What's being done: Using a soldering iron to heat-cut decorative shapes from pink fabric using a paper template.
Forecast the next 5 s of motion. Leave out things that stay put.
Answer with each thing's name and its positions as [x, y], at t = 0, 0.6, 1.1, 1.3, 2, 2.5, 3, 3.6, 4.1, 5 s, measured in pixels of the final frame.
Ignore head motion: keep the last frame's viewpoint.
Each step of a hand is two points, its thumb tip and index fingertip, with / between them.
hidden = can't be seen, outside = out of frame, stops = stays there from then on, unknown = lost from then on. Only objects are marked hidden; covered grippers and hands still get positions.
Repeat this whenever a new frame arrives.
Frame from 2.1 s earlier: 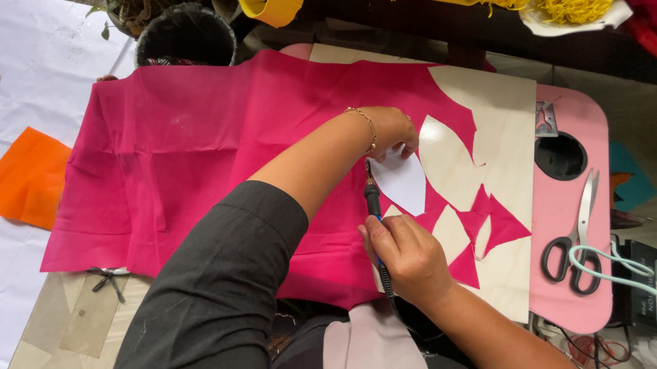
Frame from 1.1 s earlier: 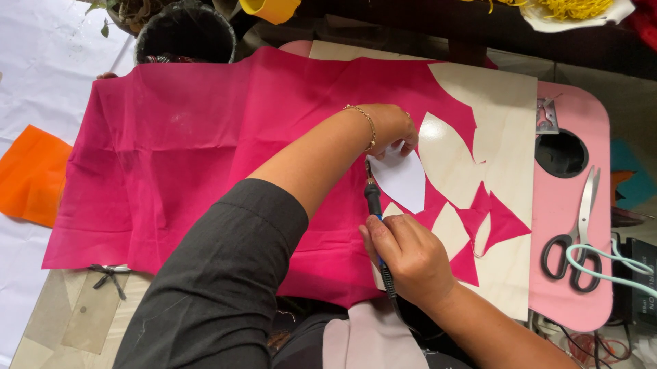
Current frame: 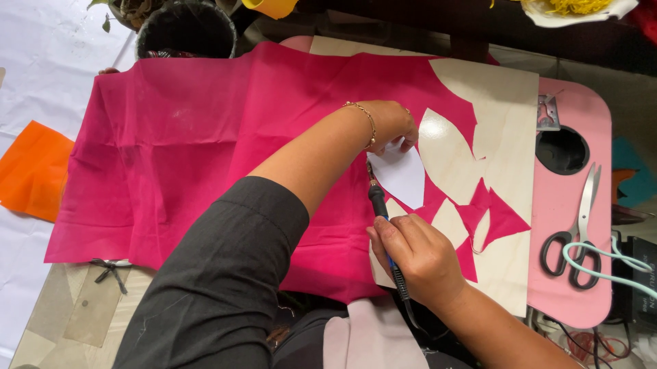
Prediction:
blue and black soldering iron: [382, 213] [389, 216] [394, 219] [396, 220] [402, 224] [405, 227] [411, 230] [416, 234] [423, 235] [430, 239]
left hand: [373, 151]/[399, 150] [372, 152]/[400, 149] [373, 153]/[400, 149] [373, 153]/[400, 149] [376, 157]/[403, 150] [376, 157]/[402, 149] [377, 156]/[404, 148] [378, 156]/[403, 147] [375, 163]/[403, 148] [373, 167]/[401, 150]
right hand: [375, 225]/[381, 221] [382, 229]/[388, 225] [388, 229]/[395, 229] [391, 229]/[398, 231] [399, 238]/[399, 236] [403, 241]/[404, 239] [408, 243]/[409, 242] [415, 244]/[414, 242] [423, 246]/[422, 244] [427, 251]/[426, 248]

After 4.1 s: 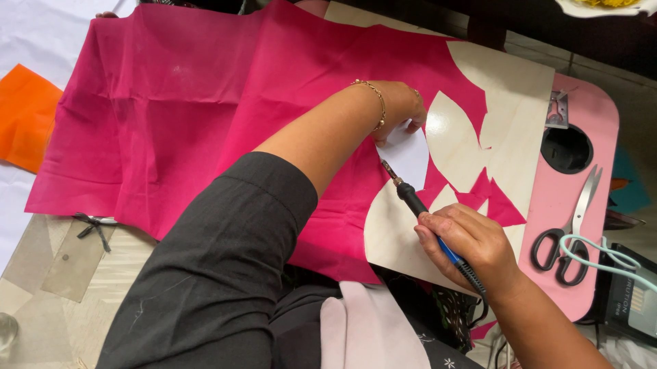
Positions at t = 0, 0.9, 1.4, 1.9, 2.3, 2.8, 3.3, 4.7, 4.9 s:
blue and black soldering iron: [423, 213] [429, 217] [433, 219] [437, 219] [442, 219] [447, 219] [454, 222] [464, 224] [464, 225]
left hand: [378, 143]/[407, 131] [375, 146]/[407, 132] [375, 146]/[405, 132] [378, 152]/[405, 132] [378, 152]/[405, 132] [378, 159]/[406, 130] [378, 159]/[404, 132] [385, 170]/[406, 133] [386, 170]/[407, 132]
right hand: [422, 224]/[420, 222] [426, 229]/[424, 227] [431, 230]/[429, 228] [439, 232]/[436, 230] [439, 232]/[446, 231] [444, 233]/[449, 229] [450, 237]/[456, 229] [460, 242]/[464, 232] [461, 242]/[465, 231]

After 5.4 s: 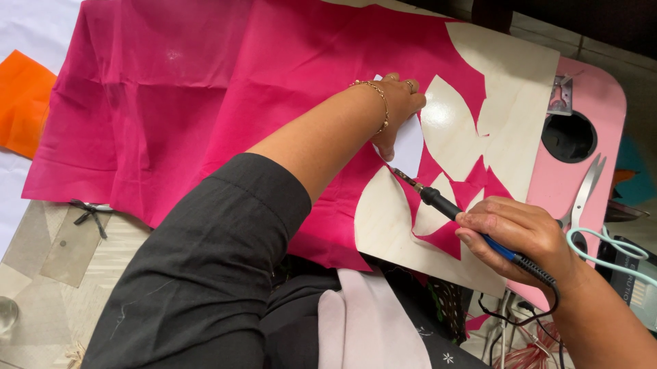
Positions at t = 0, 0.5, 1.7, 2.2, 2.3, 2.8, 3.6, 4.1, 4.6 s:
blue and black soldering iron: [461, 216] [464, 219] [471, 223] [474, 224] [476, 224] [472, 221] [475, 222] [479, 225] [483, 226]
right hand: [458, 233]/[462, 224] [460, 235]/[467, 226] [469, 242]/[473, 232] [470, 242]/[473, 232] [474, 243]/[476, 232] [470, 240]/[475, 231] [473, 238]/[476, 230] [475, 240]/[481, 235] [480, 241]/[485, 234]

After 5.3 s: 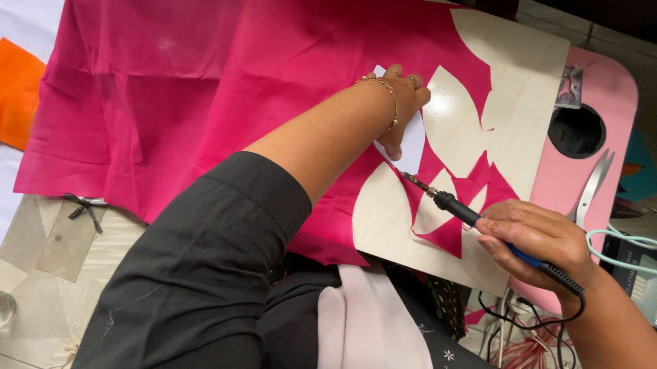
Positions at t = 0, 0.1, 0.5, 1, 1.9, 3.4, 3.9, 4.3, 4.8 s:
blue and black soldering iron: [481, 221] [481, 221] [483, 221] [488, 223] [497, 230] [526, 117] [496, 25] outside [464, 21]
white leaf-shaped paper template: [413, 135] [413, 135] [412, 136] [413, 136] [413, 136] [392, 108] [393, 109] [393, 102] [390, 110]
left hand: [392, 159]/[416, 107] [391, 160]/[416, 108] [392, 159]/[416, 107] [392, 160]/[416, 106] [392, 160]/[414, 106] [440, 185]/[413, 135] [436, 173]/[412, 140] [442, 171]/[411, 127] [425, 187]/[409, 140]
right hand: [481, 238]/[485, 229] [481, 238]/[485, 229] [482, 235]/[486, 228] [486, 237]/[492, 234] [496, 244]/[498, 237] [517, 131]/[536, 118] [504, 7]/[509, 16] outside outside/[472, 5]

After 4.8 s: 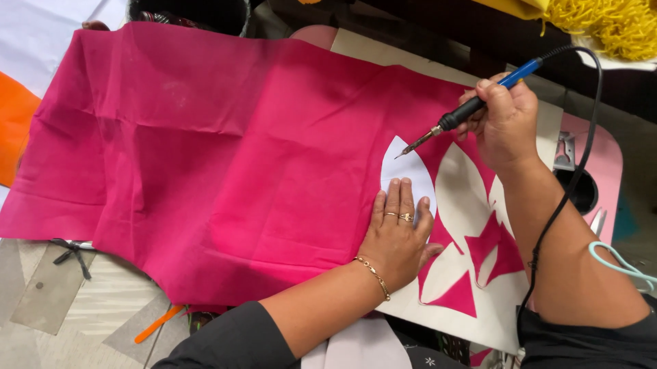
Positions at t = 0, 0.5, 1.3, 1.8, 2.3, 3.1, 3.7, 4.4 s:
blue and black soldering iron: [479, 100] [444, 134] [417, 137] [418, 135] [420, 134] [425, 131] [430, 127] [437, 124]
white leaf-shaped paper template: [407, 172] [398, 221] [398, 221] [398, 217] stops
pink fabric sheet: [247, 157] [244, 178] stops
left hand: [442, 248]/[426, 202] [425, 303]/[415, 255] [426, 303]/[414, 255] [434, 293]/[411, 258] [436, 289]/[409, 241] [437, 279]/[404, 225] [439, 278]/[402, 218] [439, 275]/[403, 214]
right hand: [482, 81]/[486, 87] [441, 120]/[448, 122] [407, 124]/[417, 131] [408, 123]/[417, 127] [410, 122]/[420, 128] [416, 118]/[425, 127] [422, 115]/[430, 121] [430, 111]/[436, 119]

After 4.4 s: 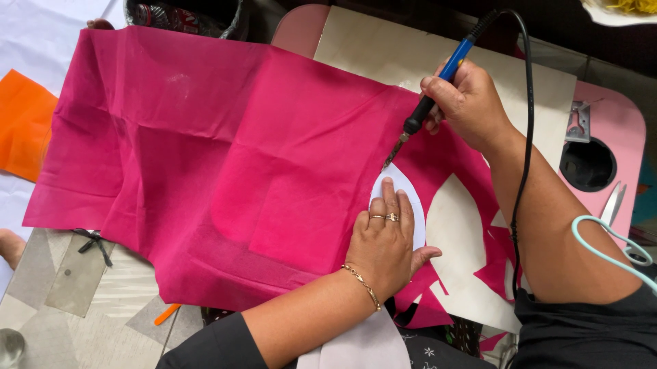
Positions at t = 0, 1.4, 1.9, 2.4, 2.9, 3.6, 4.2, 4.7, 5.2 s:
blue and black soldering iron: [432, 95] [440, 90] [441, 89] [445, 87] [447, 86] [449, 84] [453, 84] [446, 87] [526, 118]
white leaf-shaped paper template: [399, 191] [402, 188] [402, 187] [402, 187] [402, 187] [402, 187] [402, 188] [403, 188] [406, 226]
left hand: [440, 252]/[402, 192] [444, 245]/[399, 183] [445, 242]/[400, 182] [444, 242]/[400, 183] [445, 242]/[400, 182] [444, 242]/[400, 182] [444, 240]/[399, 182] [444, 241]/[400, 183] [406, 213]/[398, 181]
right hand: [424, 82]/[431, 90] [432, 76]/[439, 82] [434, 76]/[440, 82] [436, 74]/[444, 79] [440, 73]/[447, 76] [442, 71]/[449, 75] [449, 71]/[457, 74] [440, 75]/[447, 78] [531, 100]/[532, 109]

